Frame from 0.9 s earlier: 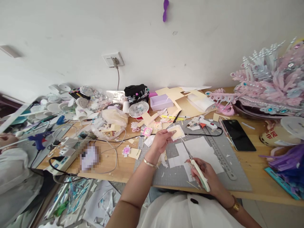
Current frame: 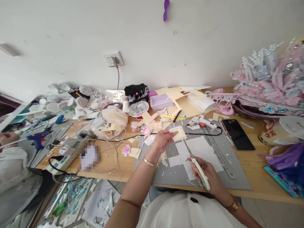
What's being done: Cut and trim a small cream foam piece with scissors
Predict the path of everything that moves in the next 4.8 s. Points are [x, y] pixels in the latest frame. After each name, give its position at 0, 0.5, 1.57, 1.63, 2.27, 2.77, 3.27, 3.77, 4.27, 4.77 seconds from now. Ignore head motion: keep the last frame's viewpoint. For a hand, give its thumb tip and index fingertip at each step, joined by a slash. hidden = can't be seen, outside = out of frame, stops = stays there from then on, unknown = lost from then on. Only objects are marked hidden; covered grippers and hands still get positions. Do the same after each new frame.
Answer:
small cream foam piece: [178, 134] [177, 133] [184, 134] [184, 133] [188, 137] [186, 139] [183, 134] [181, 132] [177, 129] [173, 129]
scissors with pale green handles: [196, 164] [195, 163] [200, 152] stops
left hand: [179, 133]/[174, 136] [178, 132]/[174, 134] [184, 134]/[182, 135] [185, 134]/[183, 134] [190, 142]/[188, 135] [190, 139]/[187, 142] [185, 134]/[179, 141] [183, 132]/[181, 136] [179, 129]/[174, 136] [177, 128]/[176, 128]
right hand: [190, 164]/[187, 162] [189, 165]/[187, 162] [190, 135]/[188, 130] [189, 133]/[188, 130] [190, 135]/[192, 136] [189, 136]/[188, 138] [198, 123]/[196, 132] [191, 131]/[188, 129] [217, 119]/[217, 115] [206, 127]/[204, 122]

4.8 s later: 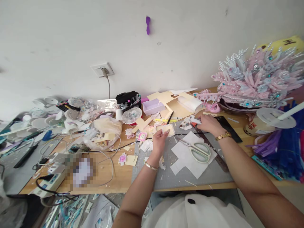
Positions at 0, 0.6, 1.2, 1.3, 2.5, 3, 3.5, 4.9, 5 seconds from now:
small cream foam piece: [167, 131] [171, 132] [173, 133] [173, 134] [173, 133] [172, 133] [172, 133] [170, 131] [170, 131]
white hot glue gun with orange trigger: [193, 121] [200, 114] [190, 121] [190, 121] [190, 121] [190, 122] [190, 121] stops
left hand: [171, 130]/[170, 130] [173, 131]/[171, 135] [175, 132]/[175, 131] [176, 132]/[175, 132] [175, 132]/[175, 132] [174, 131]/[174, 132] [174, 131]/[174, 133] [172, 130]/[169, 138] [172, 129]/[169, 138]
right hand: [198, 126]/[196, 121] [198, 124]/[198, 118] [187, 128]/[193, 124] [187, 128]/[193, 124] [189, 127]/[193, 124] [190, 128]/[193, 125] [191, 127]/[194, 124] [193, 127]/[196, 123] [193, 126]/[196, 123]

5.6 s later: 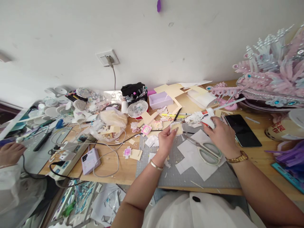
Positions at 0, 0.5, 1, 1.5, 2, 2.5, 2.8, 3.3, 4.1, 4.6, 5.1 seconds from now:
small cream foam piece: [177, 129] [177, 127] [177, 128] [180, 130] [188, 137] [192, 144] [192, 145] [191, 145] stops
white hot glue gun with orange trigger: [204, 118] [210, 114] [204, 123] [202, 122] [205, 123] stops
left hand: [179, 128]/[175, 134] [179, 127]/[177, 131] [179, 129]/[178, 128] [182, 130]/[181, 129] [189, 139]/[186, 126] [194, 146]/[188, 127] [194, 147]/[190, 129] [195, 147]/[189, 130] [194, 146]/[187, 131] stops
right hand: [204, 125]/[207, 120] [204, 123]/[212, 119] [200, 131]/[207, 129] [200, 129]/[208, 124] [194, 131]/[194, 132] [192, 136]/[194, 140] [193, 138]/[191, 140] [192, 138]/[191, 139] [191, 139]/[191, 140] stops

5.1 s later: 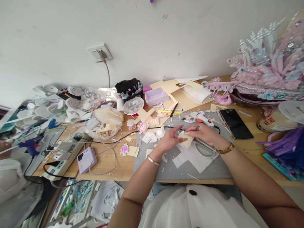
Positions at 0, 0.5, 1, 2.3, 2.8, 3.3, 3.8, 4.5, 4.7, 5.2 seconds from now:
right hand: [185, 134]/[185, 135] [186, 133]/[187, 135] [185, 134]/[185, 134] [186, 133]/[187, 135] [185, 134]/[186, 135] [187, 131]/[186, 133] [186, 133]/[185, 134] [188, 128]/[185, 131] [187, 129]/[185, 132] [185, 131]/[184, 133]

